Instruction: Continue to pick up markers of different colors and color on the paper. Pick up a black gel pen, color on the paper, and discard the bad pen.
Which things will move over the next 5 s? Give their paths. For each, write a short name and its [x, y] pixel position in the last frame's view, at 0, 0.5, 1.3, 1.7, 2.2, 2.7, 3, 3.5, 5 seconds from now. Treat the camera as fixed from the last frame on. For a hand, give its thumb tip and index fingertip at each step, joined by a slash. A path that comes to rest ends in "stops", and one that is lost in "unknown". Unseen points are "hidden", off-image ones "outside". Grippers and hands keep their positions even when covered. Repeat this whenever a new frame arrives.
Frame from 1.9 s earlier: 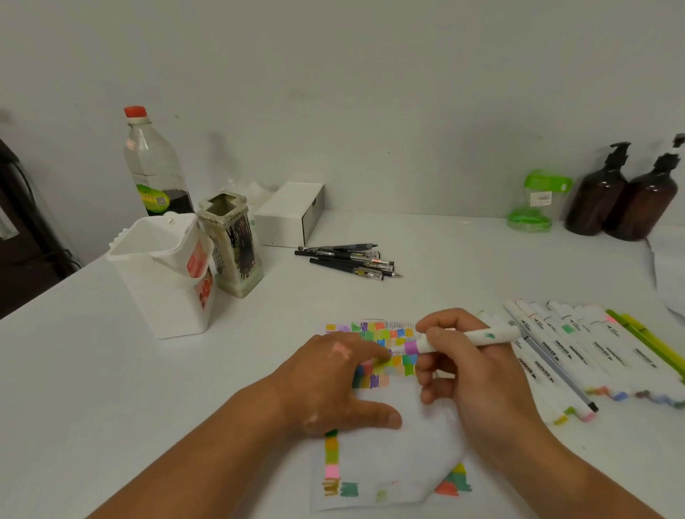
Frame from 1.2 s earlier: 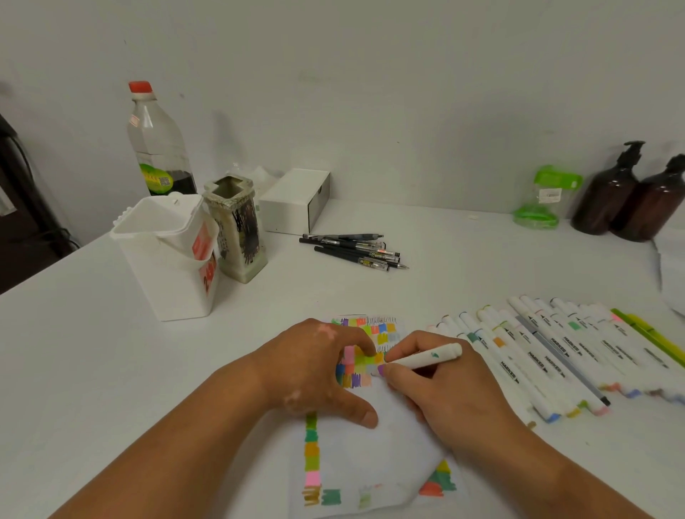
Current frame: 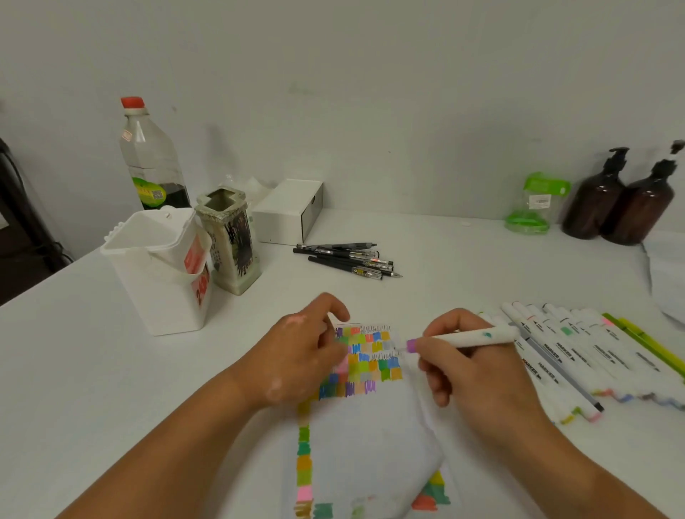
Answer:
white marker with purple band: [458, 340] [479, 326] [437, 341] [422, 412] [437, 380] [448, 347] [453, 340] hidden hidden
black gel pen with clear cap: [345, 266] [345, 266] [345, 266] [345, 266] [345, 266] [345, 266] [345, 266] [345, 266] [390, 349]
left hand: [349, 338]/[350, 323] [363, 334]/[364, 330] [382, 352]/[392, 337] [381, 381]/[390, 364] [388, 429]/[376, 348] [381, 429]/[373, 344] [375, 423]/[368, 340] [323, 389]/[327, 330] [350, 356]/[361, 362]
right hand: [412, 344]/[427, 353] [443, 327]/[448, 334] [412, 343]/[418, 343] [389, 396]/[397, 380] [421, 361]/[428, 351] [447, 337]/[451, 334] [452, 334]/[459, 333] [375, 284]/[369, 273] [346, 350]/[355, 348]

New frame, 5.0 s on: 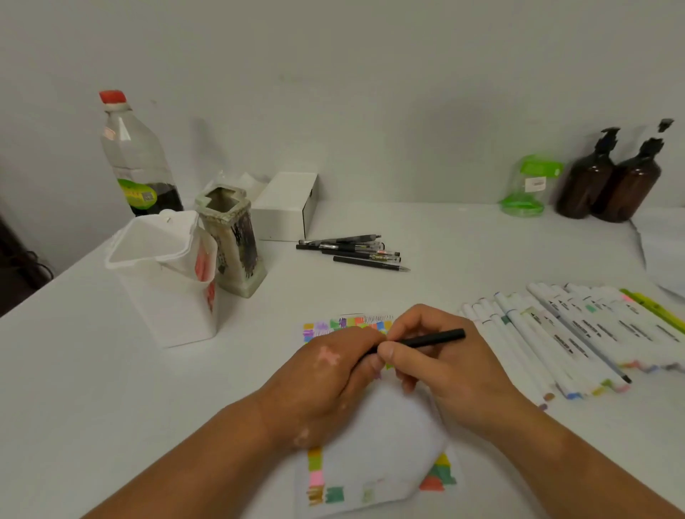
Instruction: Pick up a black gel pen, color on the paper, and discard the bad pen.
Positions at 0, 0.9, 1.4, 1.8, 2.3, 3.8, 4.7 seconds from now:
black gel pen with clear cap: [412, 342] [431, 344] [430, 346] [432, 344] [459, 328] [408, 330] [460, 365]
left hand: [380, 354]/[390, 359] [387, 409]/[372, 344] [385, 406]/[372, 346] [385, 408]/[372, 346] [384, 397]/[367, 327] [377, 357]/[382, 345] [325, 323]/[324, 327]
right hand: [379, 350]/[387, 347] [394, 360]/[389, 365] [390, 368]/[390, 369] [393, 362]/[394, 367] [415, 337]/[415, 344] [375, 337]/[376, 337] [445, 344]/[457, 334]

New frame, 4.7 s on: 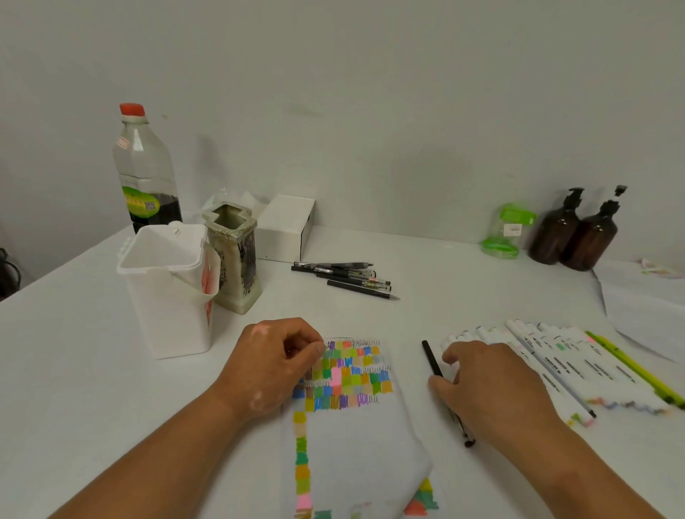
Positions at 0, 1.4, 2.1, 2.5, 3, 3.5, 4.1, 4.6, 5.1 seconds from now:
black gel pen with clear cap: [446, 393] hidden [429, 356] stops
black gel pen with silver tip: [363, 290] [436, 354] [422, 373] [426, 371] [433, 371] [414, 362] [386, 402] outside outside
left hand: [323, 345]/[321, 348] [364, 443]/[361, 368] [360, 449]/[361, 374] [361, 449]/[362, 375] [361, 448]/[362, 375] [343, 363]/[353, 354] [376, 368]/[363, 376] outside outside
right hand: [434, 372]/[444, 363] [387, 367]/[383, 374] [381, 395]/[378, 395] [383, 395]/[383, 398] [388, 395]/[391, 400] [385, 371]/[399, 411] [358, 440]/[393, 444] unknown

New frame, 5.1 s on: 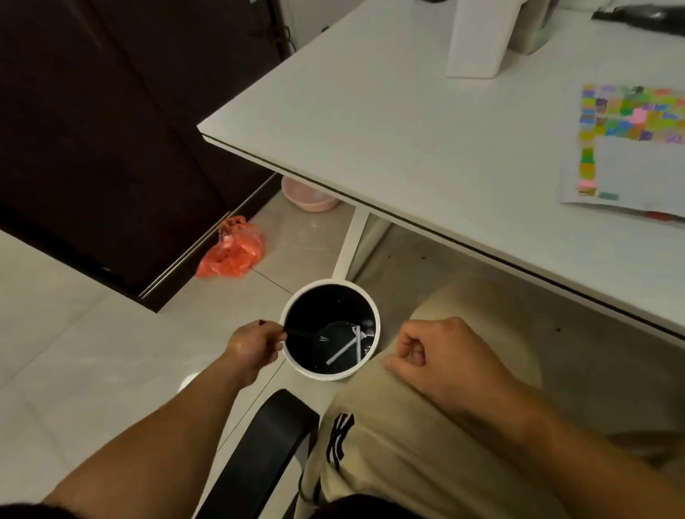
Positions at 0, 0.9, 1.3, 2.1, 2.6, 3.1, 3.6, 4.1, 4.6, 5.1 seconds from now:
left hand: [280, 333]/[282, 335] [288, 335]/[291, 332] [294, 276]/[299, 272] [671, 71]/[684, 74] outside outside outside outside outside outside
right hand: [385, 357]/[403, 360] [356, 319]/[374, 322] [369, 326]/[386, 326] outside outside outside outside outside outside outside

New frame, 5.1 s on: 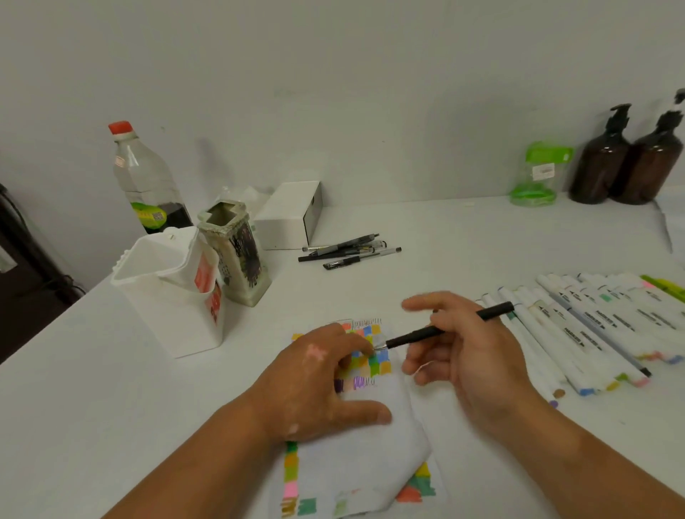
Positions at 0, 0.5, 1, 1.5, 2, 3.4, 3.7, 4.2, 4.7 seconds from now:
black gel pen with clear cap: [444, 326] [420, 344] [419, 348] [423, 345] [428, 346] [413, 333] [414, 334] [188, 389] outside
left hand: [396, 415]/[379, 346] [384, 419]/[370, 354] [384, 422]/[370, 354] [384, 420]/[371, 353] [385, 418]/[370, 349] [381, 363]/[371, 336] [376, 359]/[372, 338] [169, 441]/[161, 428] outside
right hand: [427, 317]/[404, 317] [383, 369]/[380, 370] [382, 372]/[379, 370] [385, 371]/[387, 373] [395, 372]/[396, 376] [380, 343]/[380, 335] [376, 346]/[377, 340] [363, 392]/[359, 382] outside

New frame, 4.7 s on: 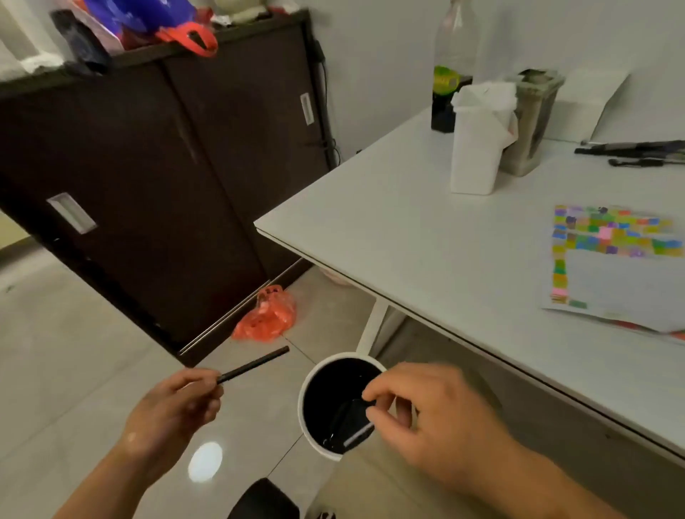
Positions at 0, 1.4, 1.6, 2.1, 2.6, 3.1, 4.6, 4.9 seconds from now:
clear gel pen with black grip: [651, 163] [651, 163] [651, 163] [651, 163] [659, 168] [680, 175] outside outside
left hand: [214, 384]/[221, 382] [276, 362]/[281, 358] [283, 324]/[291, 320] [532, 233]/[548, 230] [626, 154]/[636, 152] [652, 166]/[660, 166] outside/[683, 243] outside/[678, 244]
right hand: [372, 414]/[365, 400] [340, 369]/[335, 361] [366, 360]/[362, 349] outside outside outside outside outside

